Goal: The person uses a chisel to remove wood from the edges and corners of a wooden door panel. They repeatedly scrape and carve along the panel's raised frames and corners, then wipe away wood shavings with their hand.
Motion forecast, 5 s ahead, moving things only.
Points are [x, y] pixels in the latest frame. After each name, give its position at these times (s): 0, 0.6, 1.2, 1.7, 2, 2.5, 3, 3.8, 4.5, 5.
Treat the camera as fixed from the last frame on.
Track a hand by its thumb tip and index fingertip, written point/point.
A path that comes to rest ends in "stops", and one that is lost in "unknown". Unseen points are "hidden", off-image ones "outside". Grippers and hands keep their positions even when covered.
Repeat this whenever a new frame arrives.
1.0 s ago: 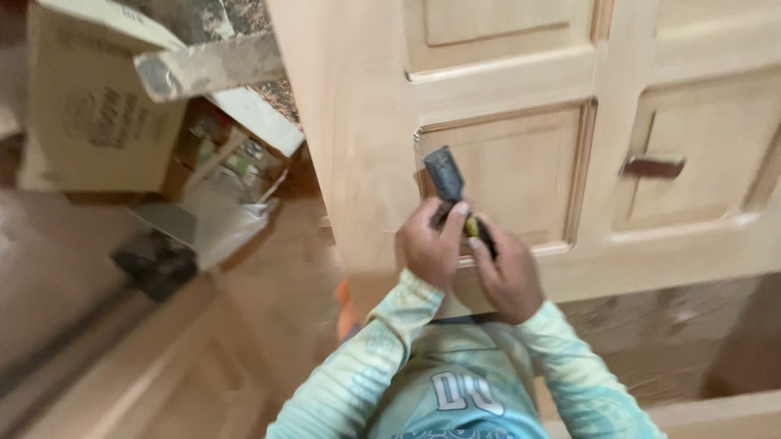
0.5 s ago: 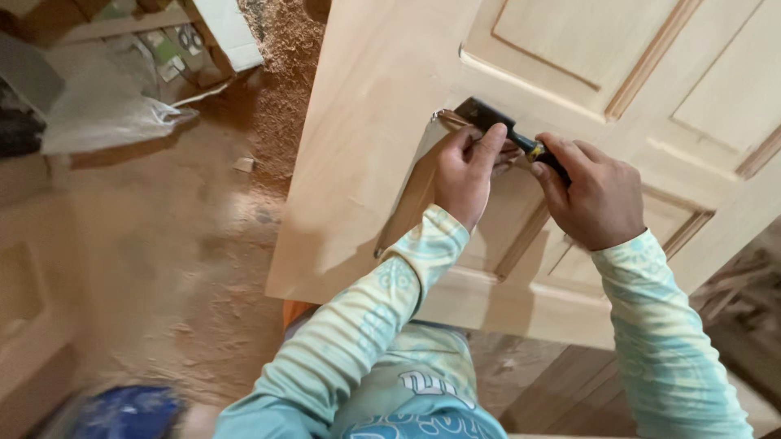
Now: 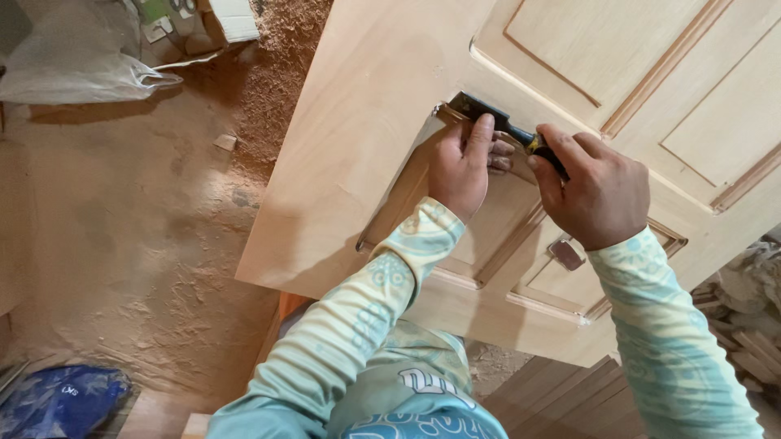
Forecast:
chisel with black and yellow handle: [519, 135] [518, 117] [520, 111] [521, 112] [518, 113] [518, 108] [522, 88] [519, 69] [519, 63] [519, 61]
left hand: [484, 119]/[497, 131] [470, 112]/[494, 134] [469, 110]/[491, 135] [469, 111]/[491, 134] [469, 112]/[490, 134] [468, 109]/[492, 134] [469, 105]/[491, 134] [469, 97]/[497, 135] [480, 149]/[485, 153] [472, 95]/[494, 132]
right hand: [534, 157]/[542, 127] [539, 135]/[543, 106] [543, 128]/[548, 100] [542, 129]/[544, 97] [540, 131]/[543, 100] [542, 126]/[545, 92] [555, 94]/[546, 66] [555, 72]/[543, 37] [562, 62]/[552, 30] [561, 63]/[537, 38]

